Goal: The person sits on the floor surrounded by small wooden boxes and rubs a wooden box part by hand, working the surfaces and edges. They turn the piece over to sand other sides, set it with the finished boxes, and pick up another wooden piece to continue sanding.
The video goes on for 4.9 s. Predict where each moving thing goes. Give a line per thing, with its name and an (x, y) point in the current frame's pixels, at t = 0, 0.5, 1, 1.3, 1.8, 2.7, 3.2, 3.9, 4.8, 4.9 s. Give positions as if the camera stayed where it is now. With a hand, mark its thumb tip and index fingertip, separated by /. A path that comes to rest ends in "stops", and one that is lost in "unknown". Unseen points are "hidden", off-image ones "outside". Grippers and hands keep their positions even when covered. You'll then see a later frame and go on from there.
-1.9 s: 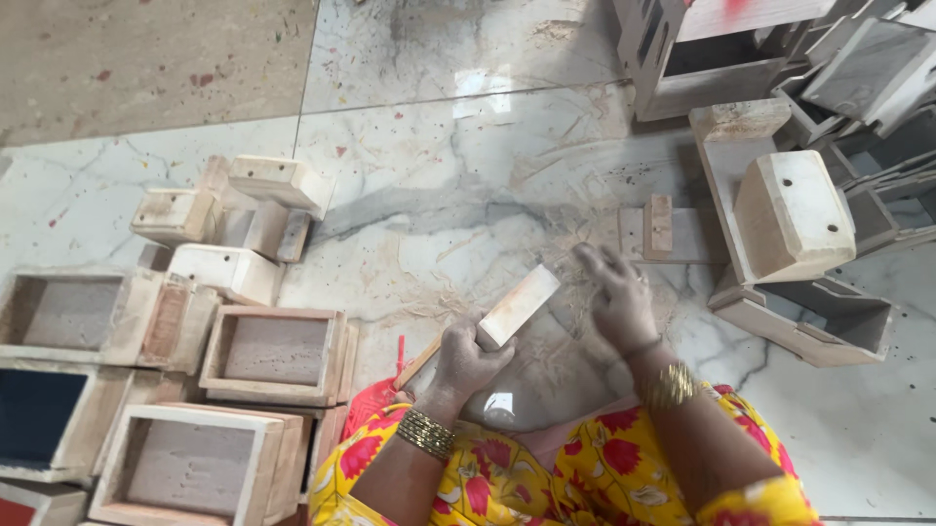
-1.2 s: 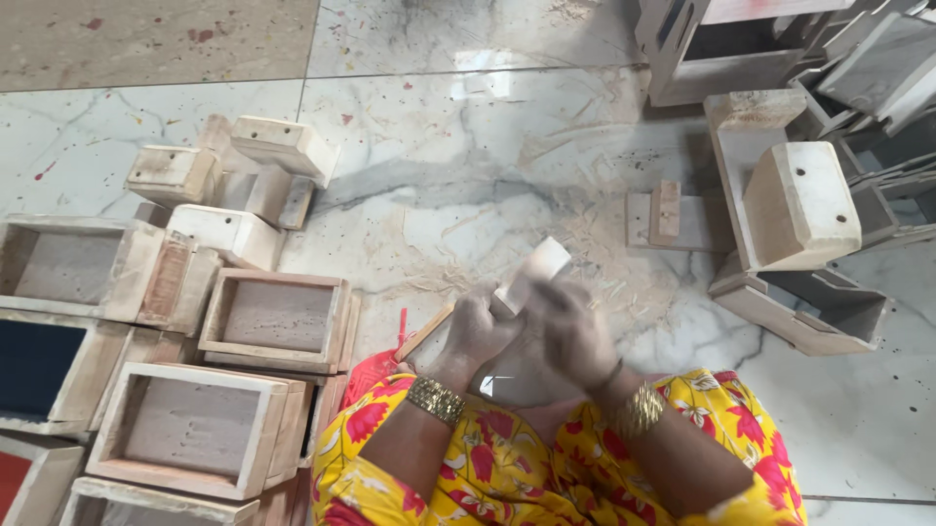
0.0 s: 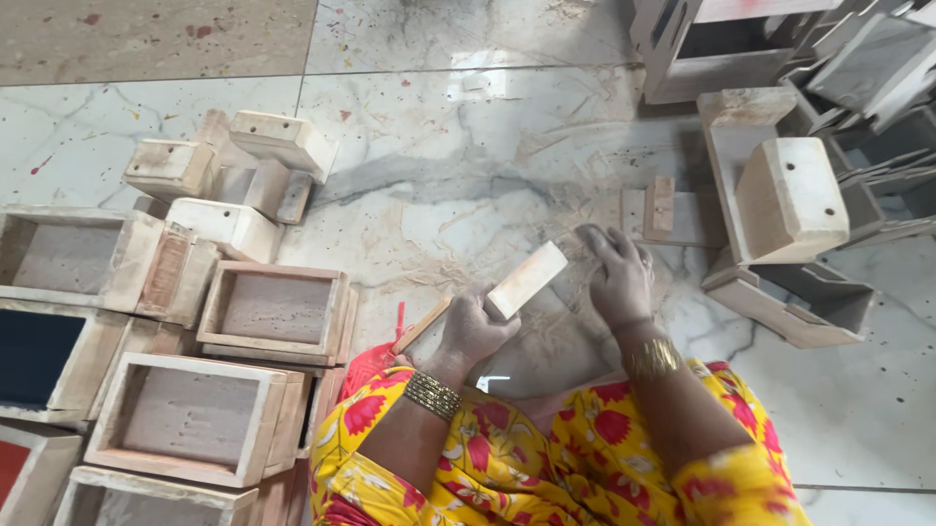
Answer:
small shallow wooden box: (522, 288) (524, 288) (519, 288) (519, 279) (500, 262) (522, 281) (512, 293) (519, 286) (499, 296) (510, 283)
small grey piece of sandpaper: (584, 237) (567, 247) (563, 254) (561, 242) (534, 246) (498, 293) hidden hidden (540, 258) (544, 257)
left hand: (518, 311)/(508, 288) (523, 316)/(509, 290) (521, 312)/(510, 288) (521, 306)/(506, 285) (518, 292)/(499, 265) (474, 287)/(487, 317) (459, 276)/(473, 304) (475, 274)/(473, 319) (462, 269)/(462, 311) (466, 270)/(467, 312)
right hand: (597, 270)/(575, 232) (584, 278)/(560, 251) (586, 284)/(560, 257) (578, 281)/(547, 253) (559, 285)/(535, 254) (522, 339)/(498, 299) (523, 332)/(498, 296) (525, 334)/(499, 296) (555, 287)/(545, 250) (520, 324)/(501, 297)

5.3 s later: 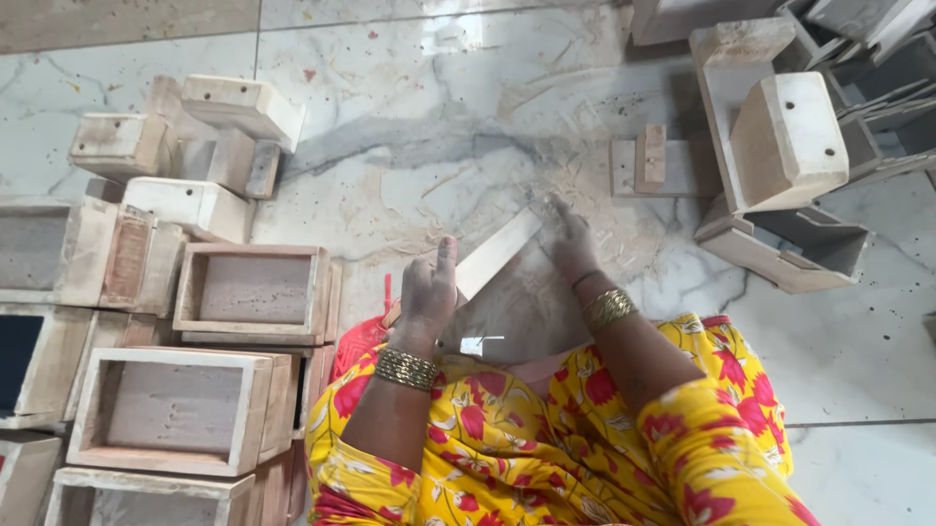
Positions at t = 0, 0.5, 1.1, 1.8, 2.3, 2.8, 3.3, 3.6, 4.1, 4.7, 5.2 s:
small shallow wooden box: (496, 256) (498, 252) (500, 258) (492, 294) (498, 239) (487, 270) (486, 274) (491, 262) (499, 261) (490, 261) (500, 266)
small grey piece of sandpaper: (544, 209) hidden hidden hidden (475, 236) (503, 224) (529, 213) (543, 207) (551, 207) (539, 209) (547, 214)
left hand: (448, 237)/(447, 280) (453, 236)/(453, 280) (459, 238)/(457, 283) (482, 297)/(493, 270) (451, 237)/(485, 249) (452, 237)/(465, 258) (450, 236)/(471, 245) (468, 240)/(480, 260) (465, 233)/(477, 268) (449, 235)/(480, 255) (468, 247)/(482, 269)
right hand: (556, 231)/(546, 191) (542, 231)/(546, 204) (547, 236)/(543, 198) (507, 243)/(512, 201) (482, 286)/(463, 254) (514, 256)/(488, 241) (523, 259)/(501, 234) (548, 227)/(525, 196) (556, 220)/(538, 202) (555, 233)/(538, 203) (535, 231)/(531, 206)

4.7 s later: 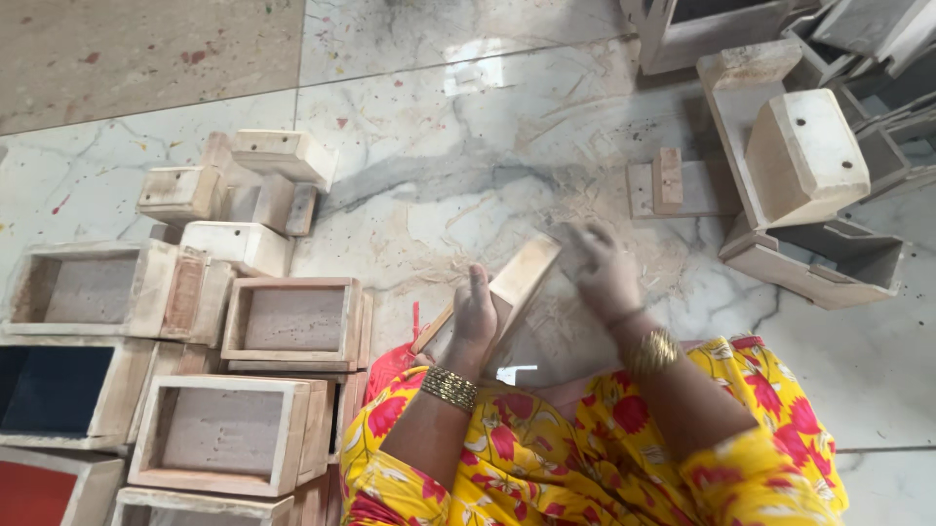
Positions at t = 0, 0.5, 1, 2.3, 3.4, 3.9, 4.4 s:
small shallow wooden box: (515, 286) (525, 291) (530, 272) (518, 282) (500, 287) stops
small grey piece of sandpaper: (560, 234) (569, 239) (506, 267) (479, 290) hidden hidden hidden
left hand: (475, 263)/(505, 281) (493, 273)/(508, 295) (497, 292)/(517, 280) (457, 263)/(468, 285) stops
right hand: (578, 257)/(559, 228) (559, 256)/(553, 232) (534, 291)/(512, 256) (504, 314)/(484, 281) (538, 298)/(513, 259) (530, 306)/(505, 268) (522, 320)/(502, 272)

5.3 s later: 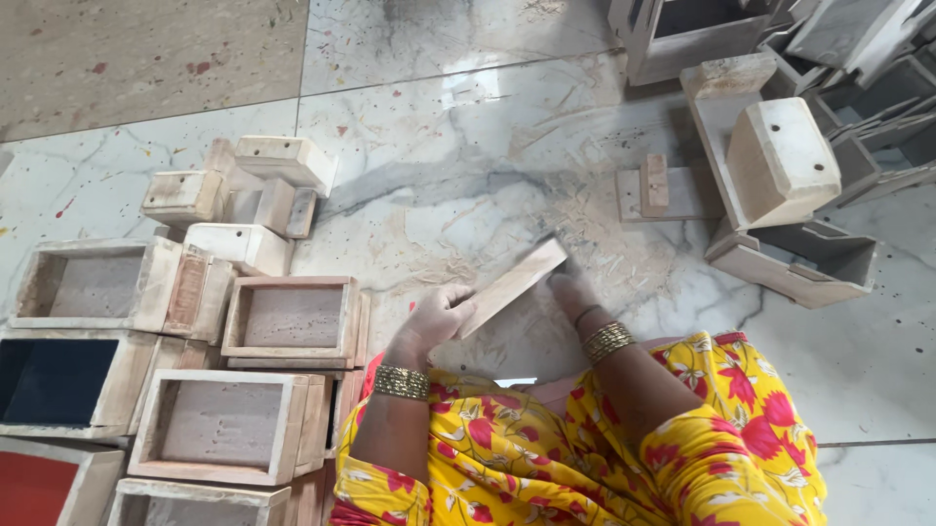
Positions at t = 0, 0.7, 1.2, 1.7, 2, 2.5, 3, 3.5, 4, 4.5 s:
small shallow wooden box: (507, 289) (506, 280) (507, 280) (505, 279) (495, 287) (486, 319) (492, 291) (496, 292) (497, 293) (481, 300)
small grey piece of sandpaper: (553, 241) (551, 231) (558, 233) (562, 241) (540, 250) (500, 265) (552, 258) (545, 254) (452, 333) (515, 247)
left hand: (476, 303)/(483, 297) (464, 255)/(483, 279) (458, 258)/(483, 278) (459, 254)/(479, 281) (463, 254)/(482, 283) (475, 296)/(498, 278) (450, 266)/(470, 283) (468, 278)/(474, 277) (435, 281)/(450, 276) (428, 290)/(440, 280)
right hand: (557, 264)/(554, 235) (556, 262)/(550, 223) (560, 265)/(547, 226) (551, 263)/(551, 217) (523, 293)/(501, 259) (525, 306)/(499, 264) (555, 283)/(552, 242) (548, 282)/(535, 247) (459, 385)/(444, 338) (510, 282)/(513, 242)

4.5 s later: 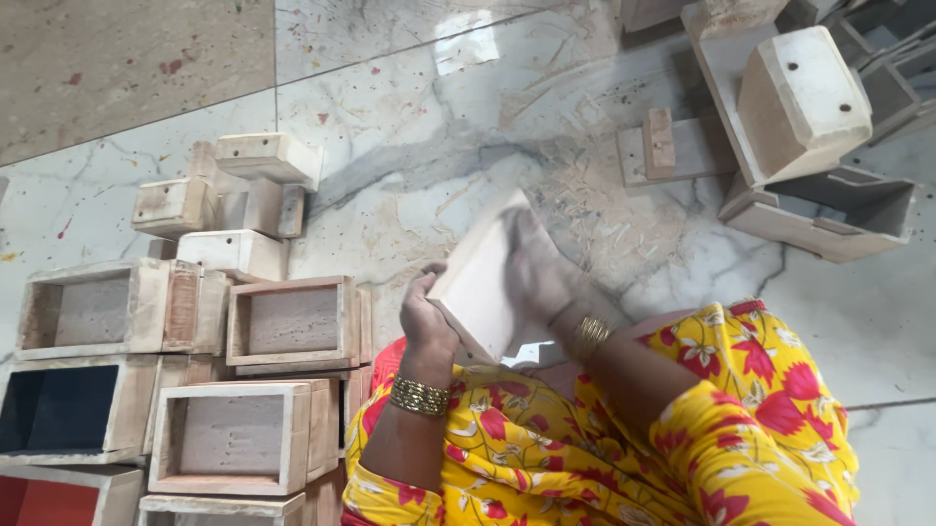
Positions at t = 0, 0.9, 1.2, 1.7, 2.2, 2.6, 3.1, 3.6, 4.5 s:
small shallow wooden box: (484, 281) (504, 298) (484, 295) (478, 264) (494, 266) (492, 267) (485, 264) (477, 251) (474, 254)
small grey piece of sandpaper: (515, 222) hidden hidden (502, 310) hidden hidden hidden (493, 298) (493, 313)
left hand: (428, 276)/(439, 264) (454, 283)/(467, 283) (464, 265)/(464, 261) (478, 277)/(454, 230) (505, 292)/(479, 235) (499, 290)/(479, 241) (492, 287)/(477, 242) (485, 275)/(464, 242) (473, 249)/(451, 231)
right hand: (512, 259)/(512, 217) (526, 250)/(537, 256) (476, 321)/(488, 284) (488, 326)/(490, 305) (500, 316)/(497, 307) (495, 319)/(491, 314) (501, 318)/(485, 302) (490, 309)/(482, 290) (486, 322)/(479, 302)

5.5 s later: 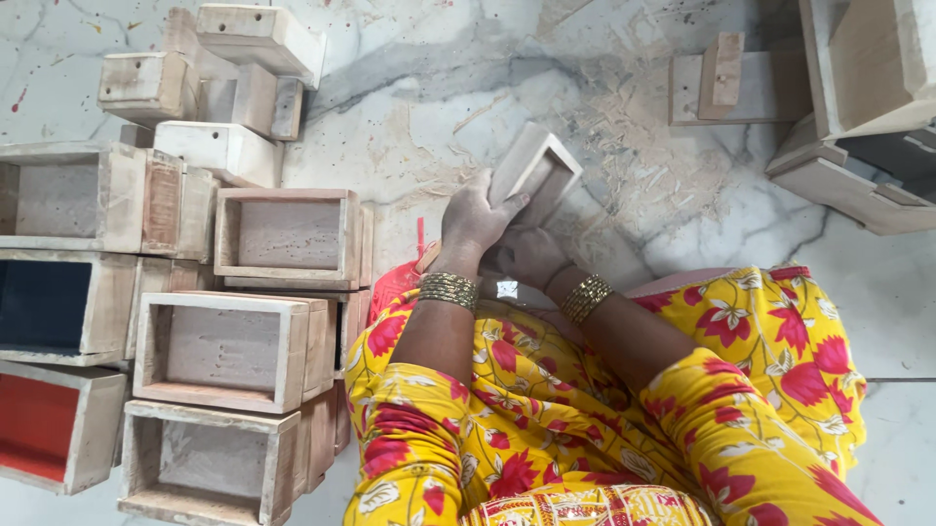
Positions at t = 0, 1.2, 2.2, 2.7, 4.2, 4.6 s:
small shallow wooden box: (531, 183) (528, 199) (535, 187) (524, 175) (511, 183) (520, 181)
left hand: (526, 196)/(495, 171) (521, 217)/(505, 178) (480, 227)/(482, 200) (504, 192)/(475, 158) (504, 186)/(473, 147) (500, 191)/(483, 147)
right hand: (502, 255)/(497, 248) (494, 271)/(486, 269) (506, 264)/(510, 261) (514, 236)/(498, 226) (539, 241)/(524, 223) (525, 259)/(507, 241)

